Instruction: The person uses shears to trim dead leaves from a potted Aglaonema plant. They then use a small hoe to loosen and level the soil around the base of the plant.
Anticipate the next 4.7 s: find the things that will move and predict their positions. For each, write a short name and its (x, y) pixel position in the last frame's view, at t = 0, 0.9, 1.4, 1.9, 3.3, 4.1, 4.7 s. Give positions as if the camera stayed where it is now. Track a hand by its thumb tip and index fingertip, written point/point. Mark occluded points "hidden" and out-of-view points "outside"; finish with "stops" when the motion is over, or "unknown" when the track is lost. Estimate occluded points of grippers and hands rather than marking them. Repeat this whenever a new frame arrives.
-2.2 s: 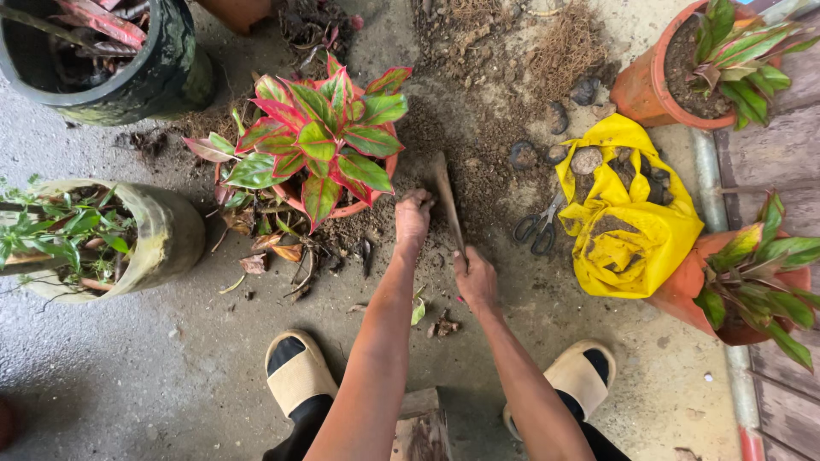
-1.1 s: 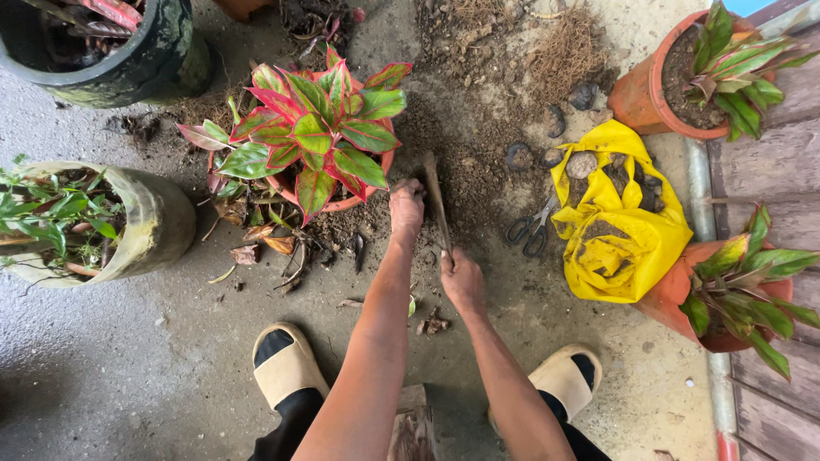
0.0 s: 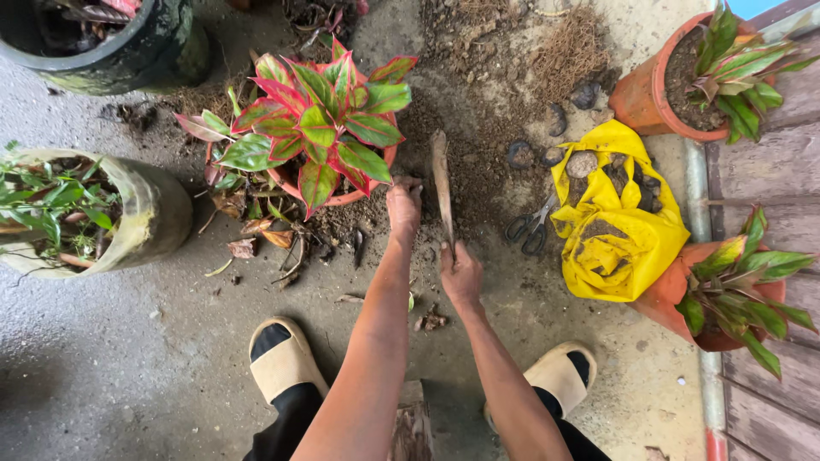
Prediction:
flat wooden stick: (443, 192) (441, 195) (439, 205) (438, 189) (536, 121) (448, 189) (441, 194)
dark soil clod: (552, 156) (552, 156) (552, 156) (552, 156) (471, 138) (414, 179) (419, 185)
left hand: (416, 191)/(416, 182) (420, 187)/(418, 180) (417, 183)/(417, 175) (417, 179)/(417, 171) (474, 153)/(465, 125) (425, 188)/(419, 171) (422, 189)/(420, 177)
right hand: (444, 245)/(450, 253) (444, 248)/(450, 256) (445, 245)/(450, 249) (444, 236)/(450, 242) (535, 171)/(535, 181) (446, 241)/(451, 246) (445, 238)/(452, 244)

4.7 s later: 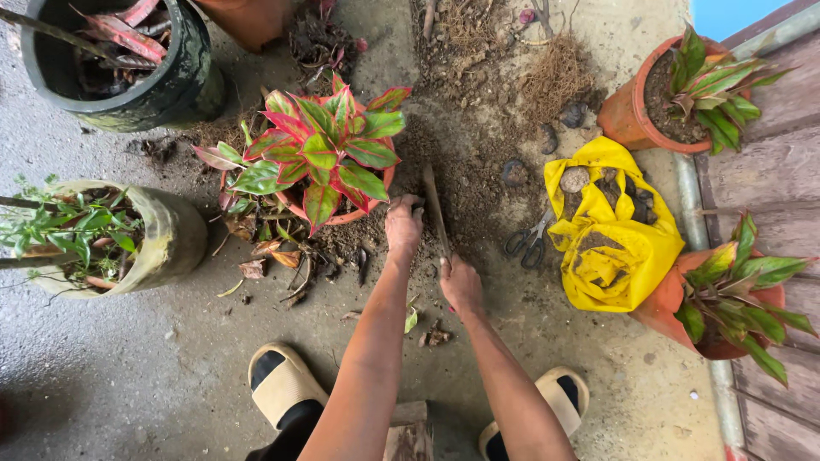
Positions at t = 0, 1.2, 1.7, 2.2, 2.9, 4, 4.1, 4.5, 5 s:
flat wooden stick: (437, 215) (441, 214) (444, 221) (457, 194) (442, 218) (447, 192) (438, 207) (444, 206) (466, 165)
dark soil clod: (415, 207) (419, 204) (419, 205) (417, 202) (419, 203) (412, 202) (412, 198) (413, 199) (423, 181)
left hand: (419, 211)/(416, 200) (421, 210)/(417, 199) (420, 210)/(414, 196) (420, 208)/(417, 191) (418, 208)/(416, 197) (416, 209)/(412, 199) (415, 207)/(413, 198) (415, 205)/(413, 196) (426, 188)/(423, 174)
right hand: (442, 257)/(450, 263) (444, 257)/(450, 261) (448, 263)/(456, 268) (454, 241)/(458, 246) (447, 254)/(454, 256) (444, 240)/(449, 241) (437, 251)/(441, 255) (440, 251)/(447, 259) (461, 212)/(464, 222)

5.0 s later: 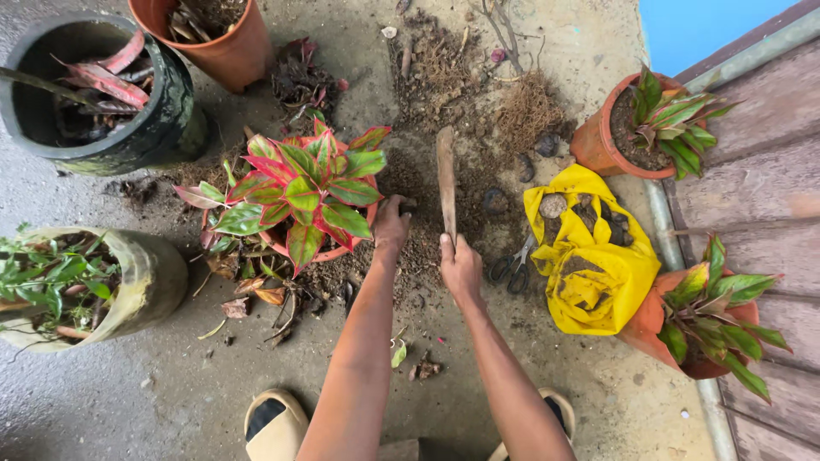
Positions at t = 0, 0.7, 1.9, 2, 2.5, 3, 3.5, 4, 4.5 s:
flat wooden stick: (447, 190) (425, 224) (446, 224) (436, 250) (436, 243) (435, 228) (437, 223) (435, 215) (436, 234)
left hand: (410, 212)/(406, 199) (407, 221)/(404, 209) (404, 224)/(403, 210) (403, 224)/(403, 208) (404, 226)/(401, 209) (403, 225)/(400, 211) (404, 229)/(403, 213) (408, 223)/(403, 208) (410, 221)/(405, 210)
right hand: (444, 236)/(448, 245) (438, 260)/(445, 263) (442, 264)/(443, 270) (435, 265)/(439, 268) (436, 262)/(438, 275) (436, 255)/(440, 262) (439, 253)/(441, 259) (437, 245)/(441, 255) (440, 255)/(442, 264)

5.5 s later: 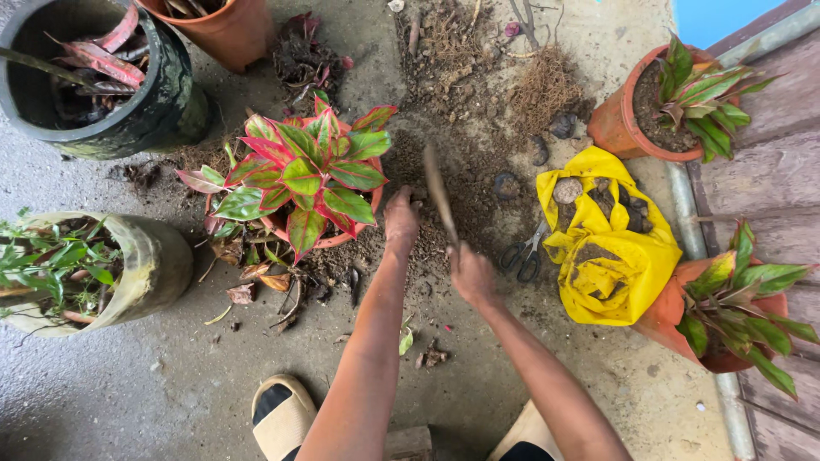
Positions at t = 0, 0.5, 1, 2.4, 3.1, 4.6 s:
flat wooden stick: (446, 215) (442, 228) (445, 235) (438, 238) (437, 233) (442, 201)
right hand: (450, 251)/(453, 257) (444, 257)/(445, 260) (440, 250)/(443, 256) (435, 256)/(437, 260) (434, 252)/(436, 266) (441, 235)/(445, 240)

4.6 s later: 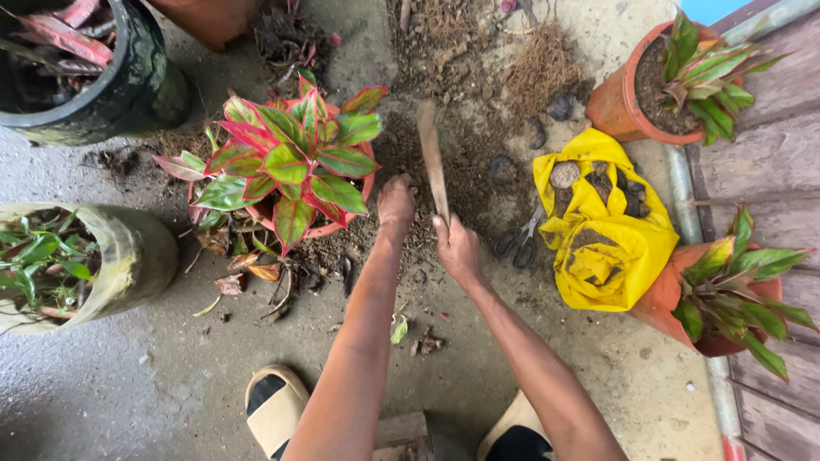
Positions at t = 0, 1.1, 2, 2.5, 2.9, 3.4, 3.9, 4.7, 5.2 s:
flat wooden stick: (438, 186) (439, 218) (436, 199) (433, 197) (432, 200) (430, 198) (434, 213) (463, 207) (439, 212)
left hand: (410, 191)/(411, 182) (410, 193)/(412, 178) (409, 192)/(410, 187) (406, 190)/(405, 187) (405, 194)/(405, 187) (400, 190)/(397, 179) (407, 191)/(404, 175) (416, 163)/(426, 151) (412, 195)/(419, 180)
right hand: (437, 221)/(441, 225) (438, 238)/(441, 241) (435, 234)/(437, 241) (432, 232)/(437, 237) (433, 236)/(434, 236) (432, 236)/(436, 239) (433, 236)/(439, 249) (460, 229)/(458, 245) (437, 232)/(445, 244)

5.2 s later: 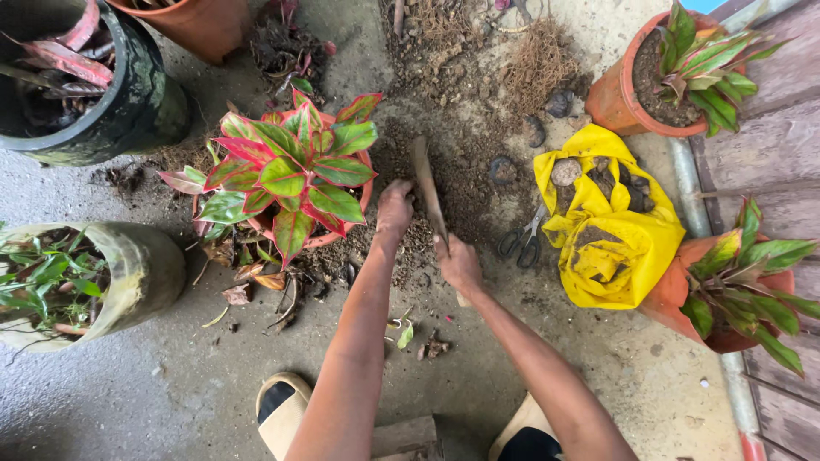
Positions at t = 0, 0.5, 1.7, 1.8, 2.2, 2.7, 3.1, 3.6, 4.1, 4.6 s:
flat wooden stick: (436, 215) (438, 197) (431, 208) (430, 193) (435, 217) (526, 192) (551, 170) (527, 180) (433, 181) (430, 172)
dark soil clod: (534, 131) (534, 131) (534, 131) (534, 131) (534, 131) (534, 131) (509, 135) (469, 132) (387, 192) (391, 188)
left hand: (408, 198)/(414, 183) (414, 199)/(411, 178) (408, 194)/(411, 189) (409, 194)/(411, 189) (410, 192)/(409, 182) (479, 165)/(481, 155) (509, 158)/(510, 126) (482, 145)/(468, 118) (390, 194)/(387, 172) (397, 193)/(387, 183)
right hand: (434, 236)/(443, 247) (438, 228)/(442, 239) (434, 233)/(436, 242) (434, 226)/(438, 234) (437, 236)/(440, 243) (523, 214)/(518, 227) (556, 196)/(560, 197) (535, 207)/(537, 215) (443, 226)/(448, 224) (434, 223)/(440, 224)

